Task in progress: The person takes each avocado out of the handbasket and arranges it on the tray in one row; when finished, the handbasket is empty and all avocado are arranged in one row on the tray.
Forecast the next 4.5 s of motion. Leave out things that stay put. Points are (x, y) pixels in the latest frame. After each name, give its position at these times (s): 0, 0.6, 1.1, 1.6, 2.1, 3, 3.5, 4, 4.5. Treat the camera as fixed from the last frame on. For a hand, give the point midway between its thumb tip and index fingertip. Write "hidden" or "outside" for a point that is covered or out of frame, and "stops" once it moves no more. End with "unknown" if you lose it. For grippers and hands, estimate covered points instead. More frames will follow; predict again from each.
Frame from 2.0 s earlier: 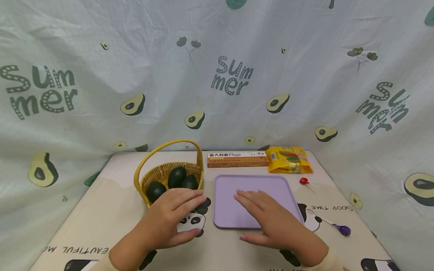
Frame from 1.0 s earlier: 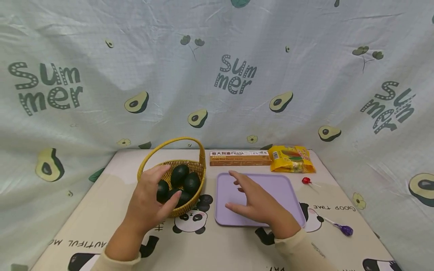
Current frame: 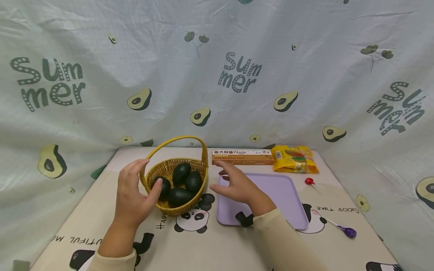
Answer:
dark green avocado: (194, 181) (194, 181) (194, 181) (194, 181) (194, 181) (192, 187) (192, 189) (191, 184) (189, 172)
left hand: (150, 170) (144, 170) (143, 175) (143, 179) stops
right hand: (208, 173) (200, 170) (192, 171) (185, 171) (182, 177) (182, 183) (179, 187) (181, 180) (183, 173)

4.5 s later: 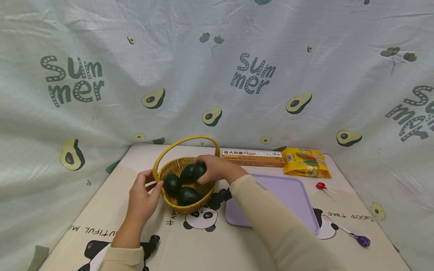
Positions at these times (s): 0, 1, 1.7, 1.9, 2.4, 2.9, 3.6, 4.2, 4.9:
dark green avocado: (201, 170) (218, 177) (228, 182) (231, 185) (235, 190) (236, 193) (236, 196) stops
right hand: (194, 172) (208, 180) (220, 183) (221, 186) (226, 190) (228, 196) (228, 192) (224, 182) (208, 177)

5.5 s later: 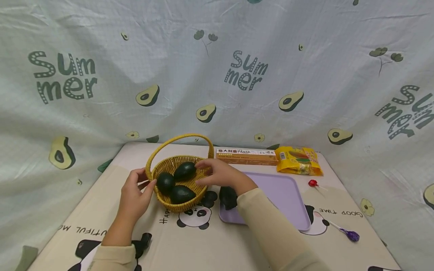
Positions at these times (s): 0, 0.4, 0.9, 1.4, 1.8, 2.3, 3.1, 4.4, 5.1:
dark green avocado: (182, 194) (182, 194) (182, 194) (182, 194) (183, 195) (183, 194) (185, 180) (205, 171) (223, 169)
right hand: (192, 175) (185, 177) (177, 181) (174, 186) (173, 191) (173, 192) (172, 180) (200, 173) (216, 168)

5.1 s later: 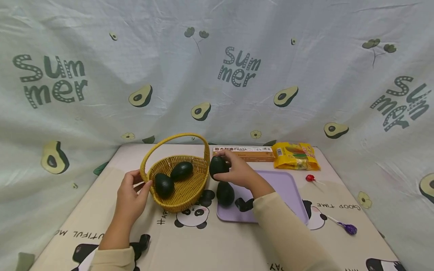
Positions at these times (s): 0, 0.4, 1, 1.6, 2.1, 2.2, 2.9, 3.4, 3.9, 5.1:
dark green avocado: (218, 168) (228, 168) (239, 175) (242, 184) (242, 189) (242, 190) (242, 191) stops
right hand: (211, 167) (221, 164) (227, 172) (236, 180) (237, 186) (236, 186) (238, 182) (237, 177) (228, 169) (200, 162)

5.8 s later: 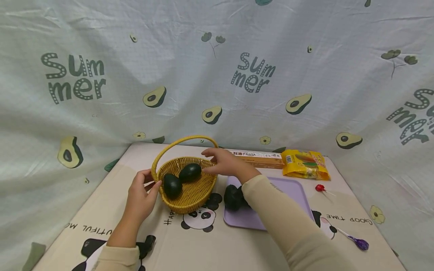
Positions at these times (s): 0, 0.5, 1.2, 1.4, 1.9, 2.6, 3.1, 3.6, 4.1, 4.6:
dark green avocado: (190, 173) (190, 173) (190, 173) (190, 173) (189, 172) (188, 174) (192, 177) (193, 173) (196, 170) (201, 171)
right hand: (199, 163) (193, 163) (188, 161) (188, 161) (187, 165) (184, 170) (187, 175) (187, 173) (183, 166) (191, 170)

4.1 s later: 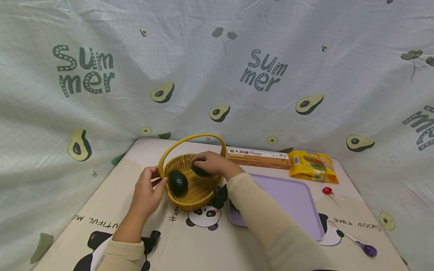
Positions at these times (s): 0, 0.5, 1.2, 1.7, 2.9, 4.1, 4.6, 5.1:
dark green avocado: (202, 168) (207, 169) (230, 174) (243, 174) (271, 183) (276, 194) stops
right hand: (190, 163) (198, 167) (219, 173) (232, 173) (263, 181) (269, 192) (268, 192) (270, 189)

